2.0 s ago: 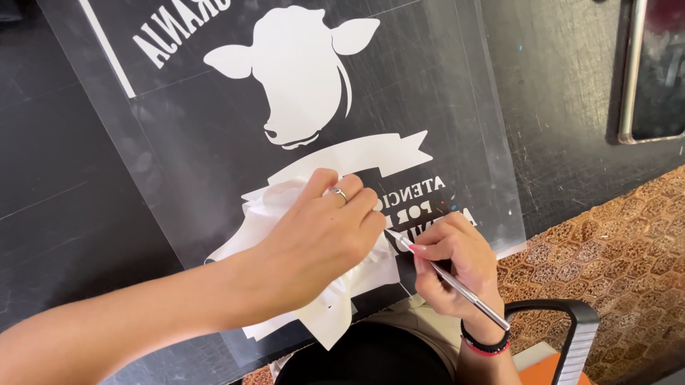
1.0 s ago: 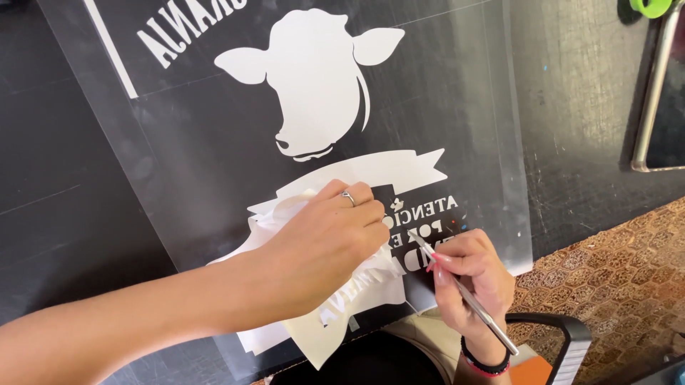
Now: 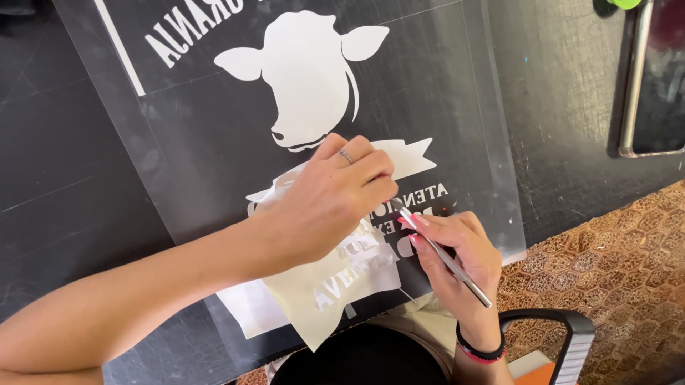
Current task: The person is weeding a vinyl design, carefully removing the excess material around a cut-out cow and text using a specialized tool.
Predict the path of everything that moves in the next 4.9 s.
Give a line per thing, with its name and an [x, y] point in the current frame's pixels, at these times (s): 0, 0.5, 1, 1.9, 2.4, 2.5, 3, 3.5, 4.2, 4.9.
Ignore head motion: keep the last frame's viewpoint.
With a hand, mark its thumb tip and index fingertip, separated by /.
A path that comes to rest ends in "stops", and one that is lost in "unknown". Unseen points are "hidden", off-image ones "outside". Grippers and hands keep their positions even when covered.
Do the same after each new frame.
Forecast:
silver craft knife: [445, 258] [447, 253] [449, 252] [466, 267] [466, 264] [466, 263] [478, 286] [469, 293] stops
excess white vinyl: [316, 267] [308, 255] [308, 255] [300, 253] [296, 252] [297, 250] [291, 243] stops
left hand: [351, 177]/[371, 199] outside outside [365, 233]/[365, 253] [362, 240]/[352, 266] [359, 240]/[343, 263] [357, 264]/[369, 269] [394, 301]/[372, 276] [375, 287]/[373, 281] [375, 285]/[367, 289]
right hand: [418, 236]/[414, 226] [421, 235]/[418, 218] [424, 233]/[421, 219] [436, 239]/[433, 237] [441, 238]/[437, 234] [441, 236]/[435, 233] [443, 268]/[444, 270] [431, 275]/[430, 281] [428, 271]/[427, 274] [439, 253]/[422, 272]

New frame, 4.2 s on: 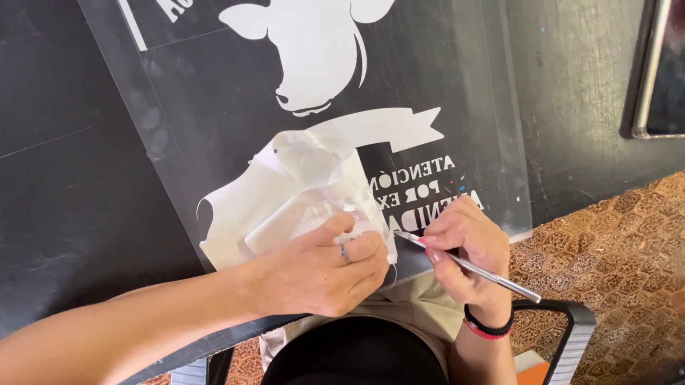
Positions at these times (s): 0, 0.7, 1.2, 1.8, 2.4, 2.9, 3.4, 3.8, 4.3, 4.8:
silver craft knife: [467, 265] [471, 267] [491, 263] [475, 245] [491, 239] [495, 290] [433, 280] [430, 278] [429, 278] [445, 252]
excess white vinyl: [294, 209] [295, 209] [294, 209] [292, 209] [289, 213] [287, 210] [302, 230] stops
left hand: [377, 258]/[375, 254] [377, 256]/[368, 261] [378, 256]/[364, 263] [370, 284]/[321, 276] [372, 230]/[347, 223] [335, 201]/[354, 214] [342, 191]/[359, 214] [353, 195]/[355, 217] [343, 197]/[356, 217] [373, 197]/[350, 158]
right hand: [431, 246]/[430, 249] [443, 228]/[425, 247] [462, 223]/[442, 235] [458, 222]/[453, 187] [486, 208]/[487, 185] [460, 238]/[466, 242] [408, 230]/[410, 243] [402, 240]/[407, 248] [401, 239]/[407, 251] [409, 238]/[422, 218]

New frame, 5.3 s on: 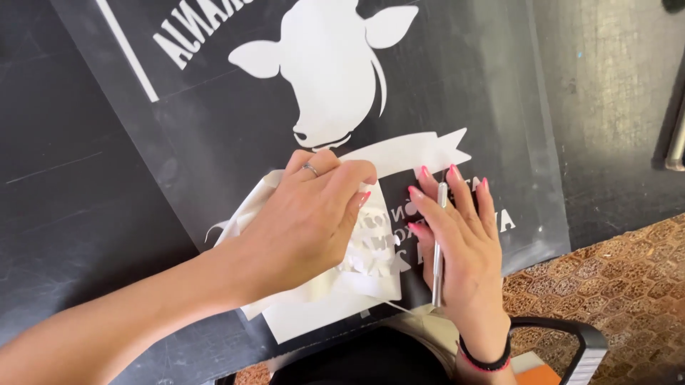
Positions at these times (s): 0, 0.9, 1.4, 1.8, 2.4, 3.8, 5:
silver craft knife: [440, 242] [451, 236] [451, 235] [457, 230] [621, 315] [445, 289] [468, 280]
excess white vinyl: [319, 265] [312, 254] [314, 252] [312, 252] [295, 249] [291, 245] [283, 244]
left hand: [351, 192]/[362, 192] [275, 229]/[320, 228] [263, 250]/[309, 244] [279, 243]/[317, 240] [382, 236]/[377, 236] [375, 233]/[375, 242] [313, 224]/[331, 241]
right hand: [423, 222]/[414, 193] [428, 213]/[427, 187] [427, 210]/[428, 188] [434, 207]/[439, 181] [628, 328]/[649, 277] [416, 257]/[417, 267] [443, 246]/[442, 248]

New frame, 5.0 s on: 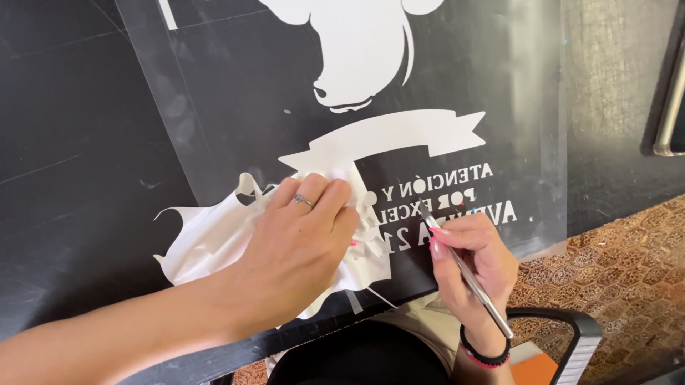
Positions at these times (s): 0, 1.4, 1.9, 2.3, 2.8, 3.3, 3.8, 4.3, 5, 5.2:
silver craft knife: [466, 273] hidden hidden hidden [442, 256] [436, 255] [435, 258] [431, 263] [412, 270] [435, 274]
excess white vinyl: [278, 241] [280, 243] [275, 239] [274, 238] [269, 250] [271, 249] [267, 254] [276, 257] stops
left hand: [309, 220]/[328, 237] [283, 213]/[306, 225] [279, 227]/[309, 225] [282, 215]/[306, 225] [322, 180]/[369, 174] [296, 199]/[328, 214] [280, 228]/[310, 244] [275, 212]/[314, 218] [285, 204]/[325, 217] [264, 206]/[314, 219]

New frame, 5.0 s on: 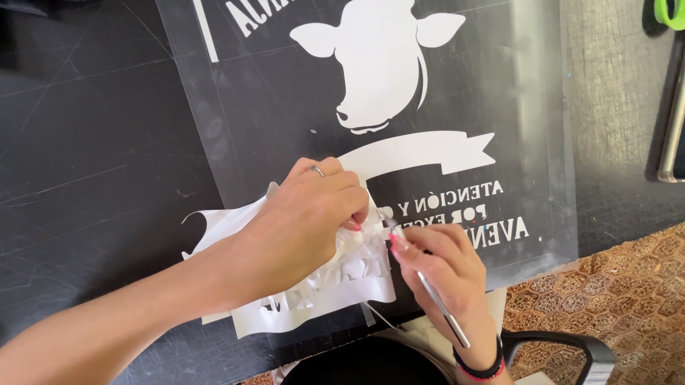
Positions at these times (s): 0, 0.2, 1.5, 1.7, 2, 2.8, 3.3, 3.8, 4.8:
silver craft knife: [428, 284] [450, 289] [472, 286] [465, 291] [452, 290] [441, 289] [437, 300] [418, 307] [426, 305]
excess white vinyl: [300, 267] [302, 268] [264, 243] stops
left hand: [308, 217]/[347, 231] [290, 219]/[336, 232] [334, 206]/[355, 211] [335, 240]/[357, 250] [351, 230]/[357, 238] [353, 228]/[358, 233] [376, 229]/[358, 234] [372, 229]/[357, 236] [355, 226]/[367, 238]
right hand: [403, 249]/[399, 243] [422, 243]/[422, 245] [433, 246]/[437, 256] [422, 254]/[422, 257] [413, 252]/[415, 259] [405, 258]/[402, 263] [409, 251]/[411, 258] [402, 255]/[401, 257] [396, 263]/[395, 258]

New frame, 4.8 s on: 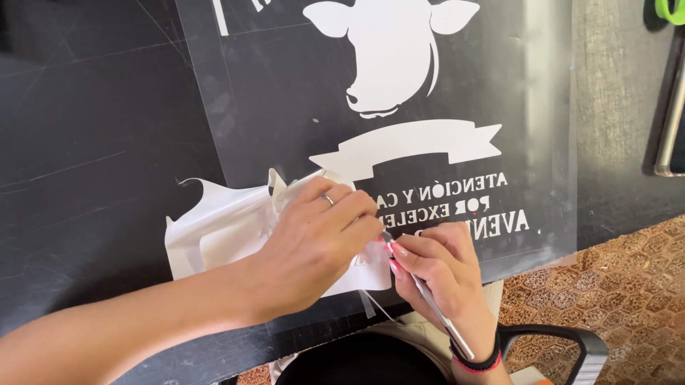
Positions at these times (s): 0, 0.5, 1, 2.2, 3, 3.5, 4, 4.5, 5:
silver craft knife: [428, 296] [444, 299] [447, 295] [461, 292] [487, 285] [436, 293] [427, 291] [417, 296] [436, 296]
excess white vinyl: [270, 235] [287, 247] [287, 247] [266, 235] [269, 226] [270, 226] [269, 231] stops
right hand: [398, 255]/[398, 250] [409, 254]/[410, 257] [412, 251]/[412, 254] [419, 255]/[416, 257] [460, 244]/[452, 252] [402, 254]/[403, 254] [398, 249]/[398, 251] [391, 253]/[385, 251] [403, 257]/[404, 259]

